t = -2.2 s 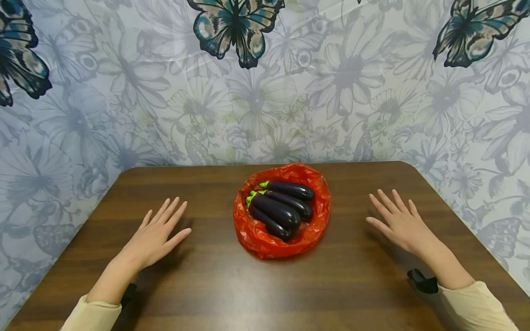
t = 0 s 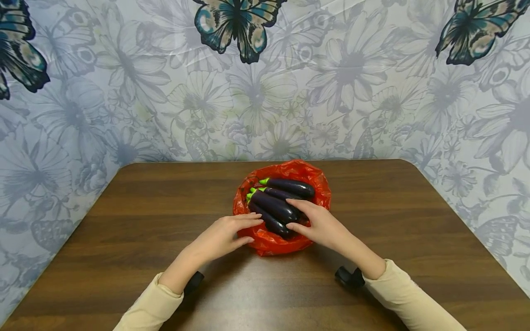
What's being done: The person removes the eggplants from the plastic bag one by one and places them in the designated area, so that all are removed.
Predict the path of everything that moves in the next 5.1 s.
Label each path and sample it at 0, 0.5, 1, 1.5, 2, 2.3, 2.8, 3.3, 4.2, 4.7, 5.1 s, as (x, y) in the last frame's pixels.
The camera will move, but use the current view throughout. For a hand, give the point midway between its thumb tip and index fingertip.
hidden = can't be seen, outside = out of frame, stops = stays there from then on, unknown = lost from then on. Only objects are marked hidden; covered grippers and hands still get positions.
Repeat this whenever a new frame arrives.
dark purple eggplant: (277, 207) (274, 206) (270, 200) (274, 197) (307, 199) (336, 201) (363, 209) (358, 214) (354, 214) (349, 215) (349, 215)
left hand: (258, 232) (257, 229) (251, 219) (247, 218) (246, 223) stops
right hand: (287, 215) (287, 215) (284, 209) (292, 206) (329, 212) (359, 213) (387, 221) (382, 225) (377, 220) (350, 188) (307, 182)

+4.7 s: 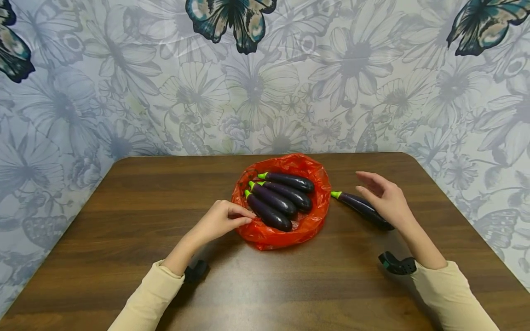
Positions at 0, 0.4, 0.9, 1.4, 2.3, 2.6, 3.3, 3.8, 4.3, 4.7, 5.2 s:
dark purple eggplant: (289, 181) (289, 181) (289, 181) (288, 182) (299, 178) (315, 175) (367, 188) (366, 195) (365, 198) (363, 198) (368, 202)
right hand: (357, 182) (314, 177) (302, 182) (301, 184) (315, 180) (336, 178) (387, 192) (385, 198) (383, 200) (384, 201) (381, 187)

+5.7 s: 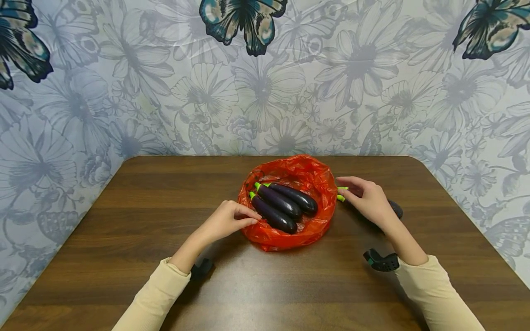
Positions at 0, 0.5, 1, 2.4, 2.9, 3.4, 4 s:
dark purple eggplant: (295, 198) (295, 198) (293, 196) (312, 182) (347, 175) (375, 179) (377, 183)
right hand: (339, 187) (305, 198) (304, 202) (329, 189) (367, 185) (395, 186) (397, 189)

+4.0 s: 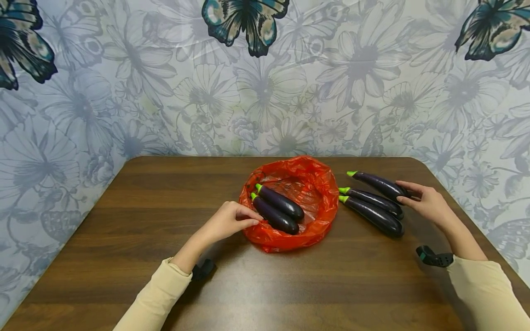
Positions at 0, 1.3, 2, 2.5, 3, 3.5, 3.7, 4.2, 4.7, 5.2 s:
dark purple eggplant: (282, 203) (282, 203) (282, 203) (282, 203) (280, 199) (280, 196) (280, 195) (282, 192) (305, 182) (339, 172)
right hand: (399, 190) (399, 185) (343, 178) (299, 199) (289, 208) (288, 203) (289, 202) (293, 199) (319, 191) (355, 178)

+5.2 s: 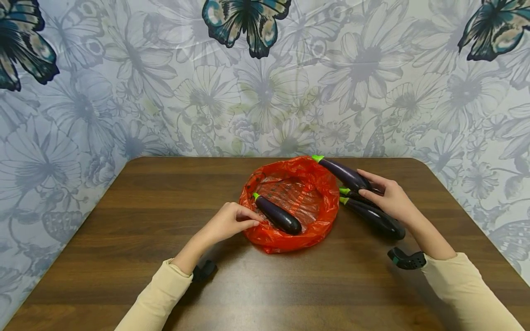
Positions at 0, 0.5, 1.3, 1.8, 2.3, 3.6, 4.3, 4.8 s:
dark purple eggplant: (344, 175) (380, 169) (384, 180) (381, 183) stops
right hand: (360, 181) (396, 175) (401, 182) (400, 186) (400, 186) (385, 166) (303, 196) (278, 224)

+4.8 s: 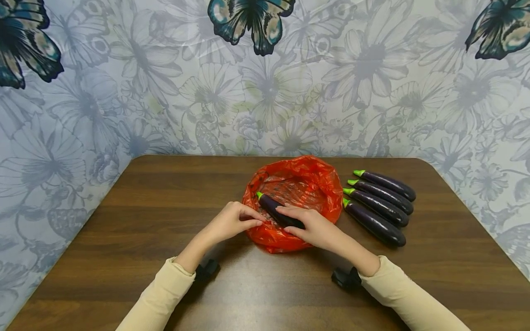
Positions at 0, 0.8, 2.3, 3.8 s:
dark purple eggplant: (280, 212) (282, 208) (320, 179) (398, 169)
right hand: (280, 222) (285, 216) (331, 188) (414, 169)

